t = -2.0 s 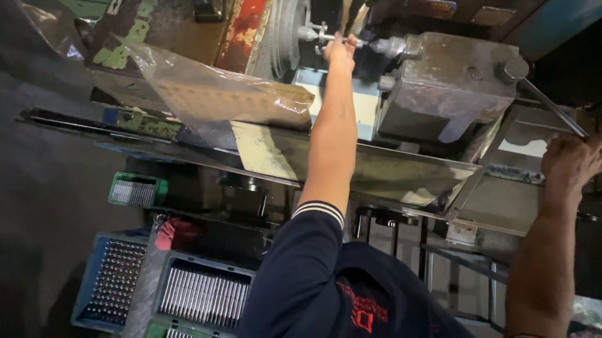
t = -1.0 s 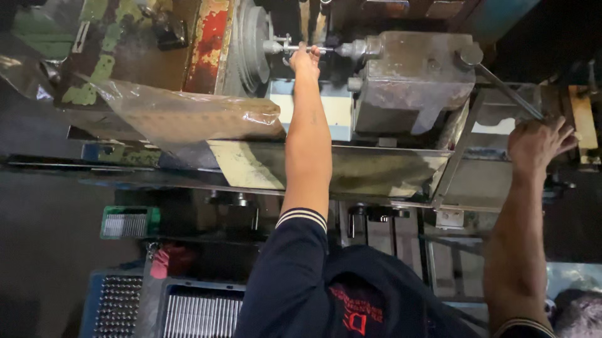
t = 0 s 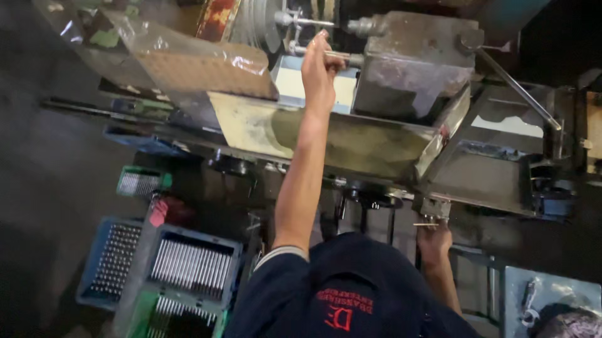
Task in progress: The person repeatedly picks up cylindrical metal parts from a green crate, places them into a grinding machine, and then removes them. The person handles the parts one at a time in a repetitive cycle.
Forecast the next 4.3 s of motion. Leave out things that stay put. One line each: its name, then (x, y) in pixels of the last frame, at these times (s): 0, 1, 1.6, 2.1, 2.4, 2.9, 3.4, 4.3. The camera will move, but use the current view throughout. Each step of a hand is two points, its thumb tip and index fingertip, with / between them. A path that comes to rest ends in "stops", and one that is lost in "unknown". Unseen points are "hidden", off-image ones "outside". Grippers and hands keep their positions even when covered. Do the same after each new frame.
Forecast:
ground steel shaft: (325, 54) (377, 267) (374, 266) (372, 261) (362, 273) (358, 268) (281, 274) (198, 243)
small metal drive dog clamp: (294, 48) (384, 258) (385, 259) (383, 259) (381, 280) (384, 253) (408, 288) (413, 321)
left hand: (317, 45)/(326, 40) (385, 269)/(375, 255) (383, 261)/(380, 255) (376, 259)/(372, 253) (367, 263)/(367, 259) (367, 269)/(364, 268) (284, 276)/(284, 264) (203, 242)/(202, 238)
right hand: (444, 213)/(436, 210) (396, 255)/(389, 252) (397, 257)/(392, 259) (391, 259)/(391, 271) (386, 282)/(384, 277) (386, 257)/(386, 256) (403, 286)/(402, 286) (410, 317)/(406, 311)

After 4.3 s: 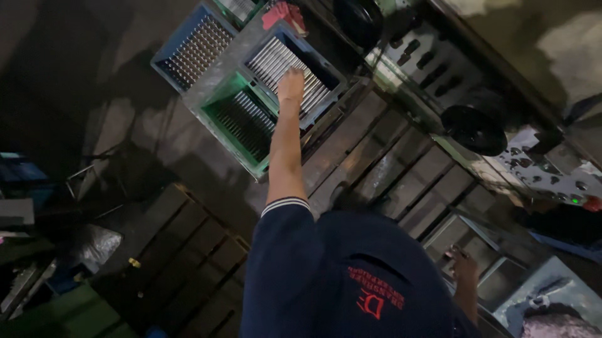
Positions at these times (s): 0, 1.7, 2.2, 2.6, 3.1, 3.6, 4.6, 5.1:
unground steel shaft: hidden (374, 160) (439, 189) (456, 188) (461, 179) (480, 180) (525, 191) (527, 197)
small metal drive dog clamp: (452, 252) (436, 182) (461, 188) (486, 188) (478, 181) (503, 185) (537, 190) (540, 199)
left hand: (297, 76)/(298, 73) (379, 154)/(380, 162) (452, 178)/(454, 189) (467, 174)/(458, 188) (463, 171)/(463, 177) (481, 176)/(486, 175) (521, 192)/(528, 183) (522, 198)/(537, 193)
right hand: (453, 246)/(449, 242) (436, 183)/(437, 177) (462, 192)/(463, 181) (499, 187)/(481, 186) (497, 188)/(482, 196) (531, 199)/(508, 209) (560, 202)/(539, 212) (558, 222)/(562, 221)

